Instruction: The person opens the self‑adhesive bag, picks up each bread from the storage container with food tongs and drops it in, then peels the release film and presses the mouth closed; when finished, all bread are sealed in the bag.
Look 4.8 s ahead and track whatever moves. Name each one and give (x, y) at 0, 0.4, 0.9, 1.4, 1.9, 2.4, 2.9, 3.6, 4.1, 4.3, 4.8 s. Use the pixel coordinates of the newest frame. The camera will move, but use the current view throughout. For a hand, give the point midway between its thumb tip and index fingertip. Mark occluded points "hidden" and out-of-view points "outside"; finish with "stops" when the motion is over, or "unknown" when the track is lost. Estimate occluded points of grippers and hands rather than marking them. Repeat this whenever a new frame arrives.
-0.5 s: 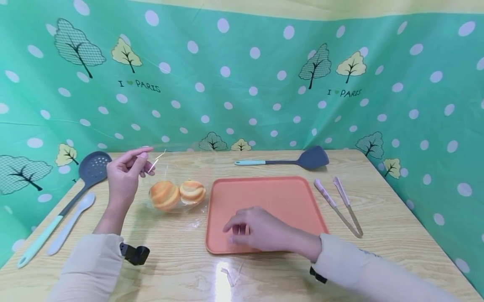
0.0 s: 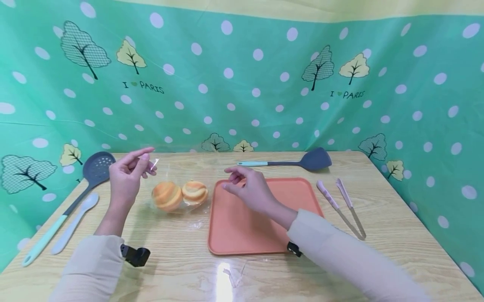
left hand: (145, 151) (145, 155) (144, 161) (134, 157) (126, 160) (135, 164) stops
right hand: (218, 180) (210, 167) stops

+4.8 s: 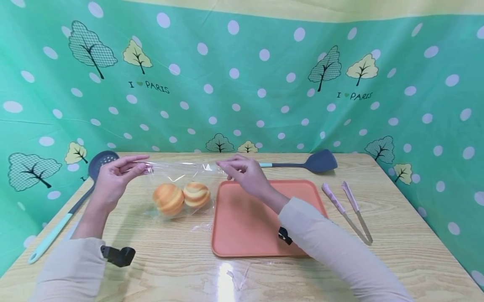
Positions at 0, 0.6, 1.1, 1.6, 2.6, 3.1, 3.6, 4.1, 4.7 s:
round striped bread roll: (168, 200) (167, 201) (167, 199) (166, 198) (164, 193) (175, 191) (174, 198) (172, 195) (171, 192)
round striped bread roll: (196, 195) (196, 197) (195, 197) (194, 197) (192, 196) (201, 198) (200, 207) (197, 205) (197, 203)
left hand: (142, 162) (141, 163) (141, 162) (138, 159) (151, 152) (170, 154) (178, 156) (178, 154) (174, 151)
right hand: (215, 166) (214, 165) (214, 175) (211, 174) (210, 174) (179, 166) (181, 175) (191, 182) (203, 192)

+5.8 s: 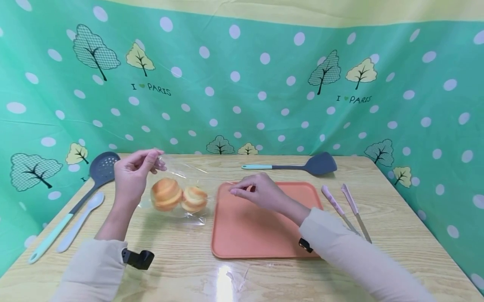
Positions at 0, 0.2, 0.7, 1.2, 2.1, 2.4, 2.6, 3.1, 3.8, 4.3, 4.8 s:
clear self-adhesive plastic bag: (181, 192) (183, 192) (181, 196) (173, 215) (177, 206) (176, 205) (177, 204) (175, 207) (172, 214) stops
round striped bread roll: (166, 195) (169, 196) (163, 201) (155, 222) (159, 211) stops
round striped bread roll: (194, 200) (197, 199) (194, 200) (185, 221) (189, 211) (188, 210) (189, 211) (189, 211) (188, 215) stops
left hand: (155, 152) (151, 154) (137, 161) (142, 175) (146, 168) (146, 168) (147, 168) (148, 171) (148, 188) (145, 190) (144, 192)
right hand: (228, 193) (227, 189) (220, 187) (210, 198) (203, 177) (185, 206) (185, 213) (185, 215) (183, 217) (178, 216) (179, 219)

